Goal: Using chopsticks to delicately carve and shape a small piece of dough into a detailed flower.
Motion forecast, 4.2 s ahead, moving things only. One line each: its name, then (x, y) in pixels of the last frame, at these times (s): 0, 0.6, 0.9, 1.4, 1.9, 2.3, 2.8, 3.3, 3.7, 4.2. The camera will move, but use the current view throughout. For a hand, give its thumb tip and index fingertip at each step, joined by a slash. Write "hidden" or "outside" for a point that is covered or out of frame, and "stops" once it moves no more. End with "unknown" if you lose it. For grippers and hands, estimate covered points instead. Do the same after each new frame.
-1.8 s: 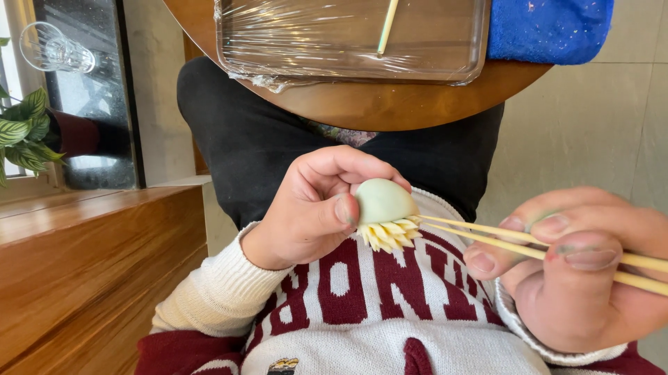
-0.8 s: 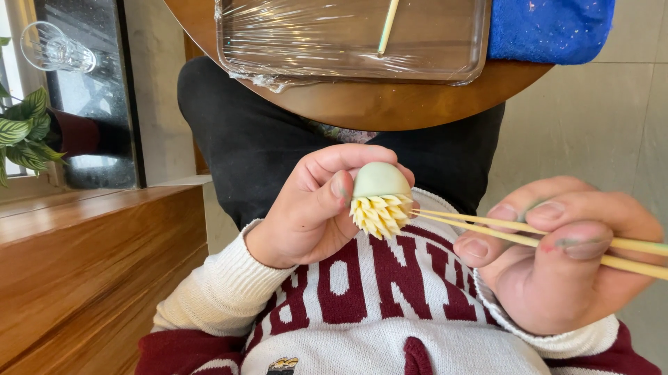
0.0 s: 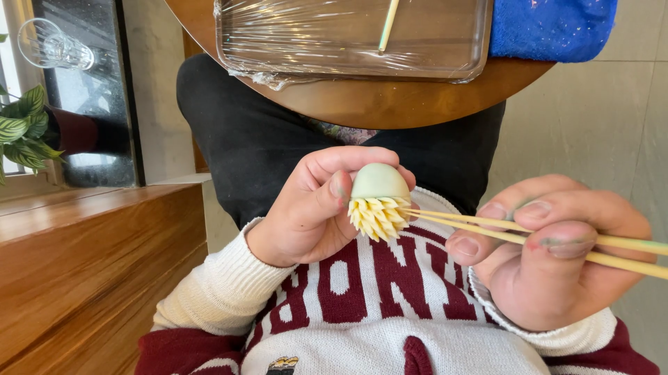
green, yellow and pink dough flower: (379, 200) (378, 208) (381, 210) (380, 210) (379, 209) (378, 215) (384, 215) (384, 204) (383, 199) (381, 194)
pair of pointed wooden chopsticks: (558, 241) (576, 242) (573, 240) (566, 239) (560, 237) (554, 238) (560, 240) (564, 231) (567, 226) (574, 221)
left hand: (346, 182)/(393, 157) (340, 194)/(392, 162) (342, 196)/(390, 164) (342, 198)/(390, 162) (340, 198)/(388, 162) (340, 202)/(388, 166) (344, 205)/(387, 166) (347, 198)/(386, 168) (347, 195)/(385, 165) (342, 188)/(383, 164)
right hand: (558, 226)/(532, 225) (568, 222)/(540, 233) (568, 223)/(548, 227) (569, 222)/(538, 224) (556, 215)/(531, 220) (550, 214)/(530, 221) (553, 213)/(532, 226) (560, 203)/(541, 209) (565, 198)/(545, 209) (585, 192)/(551, 205)

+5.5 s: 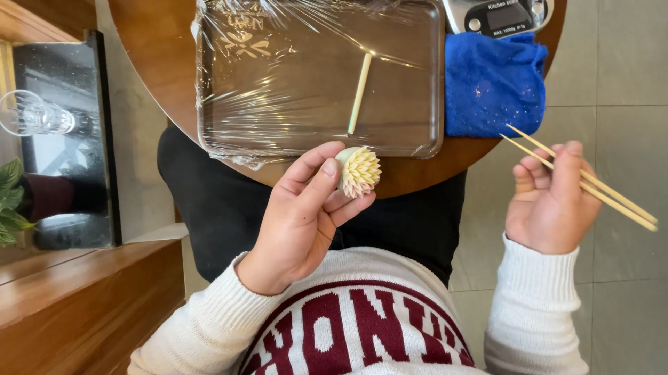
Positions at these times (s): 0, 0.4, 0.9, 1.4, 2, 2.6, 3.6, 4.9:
green, yellow and pink dough flower: (358, 171) (345, 133) (319, 63) (308, 28) (315, 33) (334, 101) (362, 117) (346, 114)
pair of pointed wooden chopsticks: (580, 178) (514, 201) (608, 146) (568, 91) (540, 88) (559, 86) (557, 101) (559, 96)
left hand: (331, 167)/(342, 147) (314, 130)/(333, 103) (287, 41)/(323, 31) (282, 0)/outside (282, 14)/outside (299, 94)/(331, 61) (321, 108)/(356, 70) (306, 111)/(333, 66)
right hand: (574, 145)/(556, 152) (484, 162)/(494, 158) (565, 102)/(539, 117) (499, 62)/(486, 78) (472, 59)/(453, 84) (545, 85)/(542, 82) (558, 91)/(521, 99) (499, 85)/(479, 109)

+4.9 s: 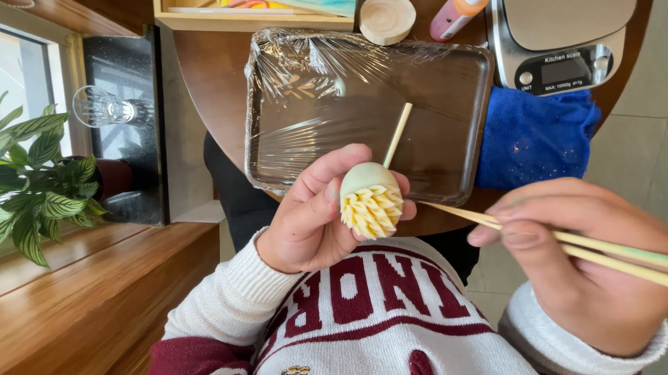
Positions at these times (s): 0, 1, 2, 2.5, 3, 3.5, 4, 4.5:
green, yellow and pink dough flower: (371, 200) (373, 167) (375, 194) (376, 199) (373, 205) (372, 211) stops
pair of pointed wooden chopsticks: (564, 242) (521, 181) (532, 208) (528, 214) (526, 219) (521, 221) (528, 229) (530, 229)
left hand: (335, 194)/(363, 153) (343, 171)/(360, 134) (345, 196)/(363, 161) (345, 199)/(363, 165) (343, 204)/(361, 170) (343, 209)/(361, 176) stops
right hand: (511, 217)/(491, 223) (449, 159)/(453, 166) (529, 187)/(505, 192) (525, 191)/(496, 197) (512, 200)/(489, 201) (508, 198)/(487, 203) (517, 205)/(496, 213) (520, 204)/(500, 207)

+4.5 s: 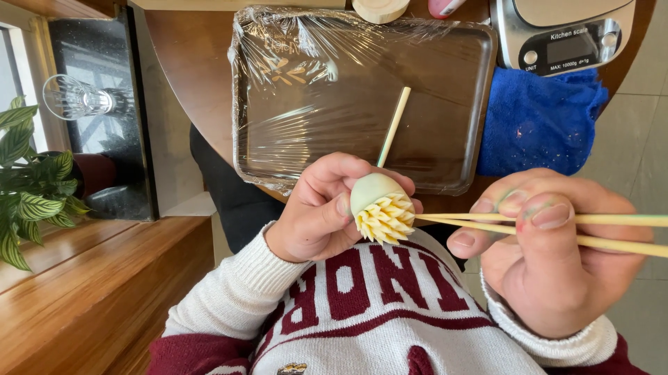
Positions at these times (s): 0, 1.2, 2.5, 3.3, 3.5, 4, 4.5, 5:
green, yellow and pink dough flower: (382, 208) (375, 150) (382, 232) (398, 201) (411, 183) (408, 188) (396, 197) (343, 171)
pair of pointed wooden chopsticks: (553, 228) (650, 231) (570, 206) (462, 155) (471, 148) (480, 155) (475, 177) (607, 162)
left hand: (347, 206)/(368, 173) (347, 158)/(358, 126) (369, 221)/(385, 193) (387, 161)/(386, 182) (362, 170)/(392, 157) (372, 198)/(391, 170) (364, 194)/(390, 169) (314, 177)/(337, 149)
right hand: (543, 201)/(518, 203) (624, 198)/(613, 197) (517, 200)/(485, 222) (419, 189)/(403, 182) (434, 168)/(405, 175) (434, 176)/(402, 175) (426, 197)/(405, 193) (569, 149)/(510, 171)

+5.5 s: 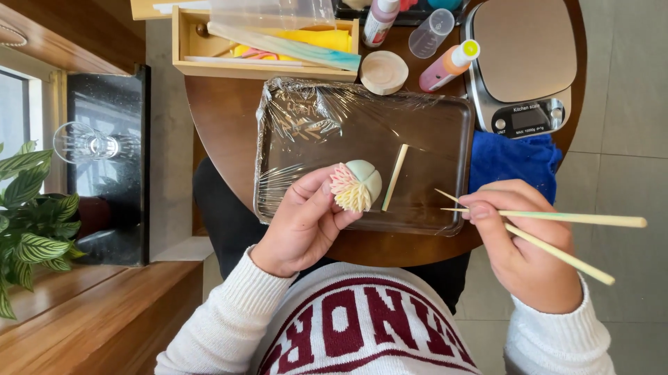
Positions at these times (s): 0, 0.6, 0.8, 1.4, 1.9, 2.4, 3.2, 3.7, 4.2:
green, yellow and pink dough flower: (356, 185) (365, 217) (374, 238) (380, 326) (388, 363) stops
pair of pointed wooden chopsticks: (534, 228) (534, 241) (544, 248) outside outside outside outside outside outside
left hand: (330, 189)/(348, 168) (341, 216)/(360, 200) (347, 237)/(366, 220) (350, 321)/(377, 304) (368, 365)/(396, 338) (367, 354)/(397, 339) (362, 360)/(393, 342) (362, 353)/(393, 337) (365, 358)/(400, 341)
right hand: (475, 203)/(464, 208) (487, 216)/(473, 216) (515, 228)/(495, 221) outside/(522, 362) outside outside outside outside outside

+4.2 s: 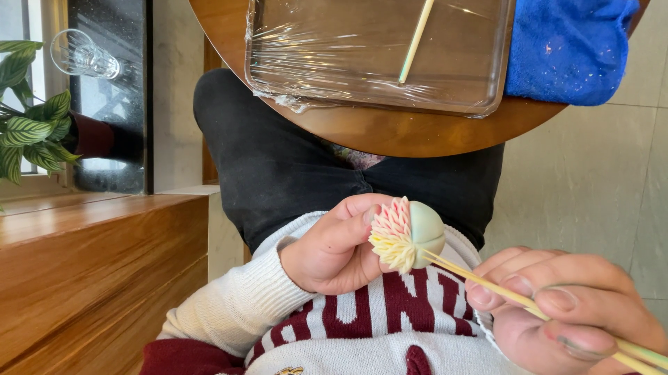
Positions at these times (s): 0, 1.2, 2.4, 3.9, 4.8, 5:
green, yellow and pink dough flower: (407, 234) (400, 233) (391, 190) (398, 209) stops
pair of pointed wooden chopsticks: (548, 314) (560, 310) (614, 93) (560, 226) (554, 231) (553, 231)
left hand: (373, 222)/(417, 211) (365, 223)/(396, 202) (360, 197)/(388, 168) (367, 215)/(392, 184) (369, 219)/(394, 187) (367, 222)/(395, 188)
right hand: (602, 342)/(546, 299) (644, 348)/(568, 308) (533, 70)/(514, 95) (571, 209)/(542, 211) (566, 214)/(536, 215) (562, 216)/(536, 217)

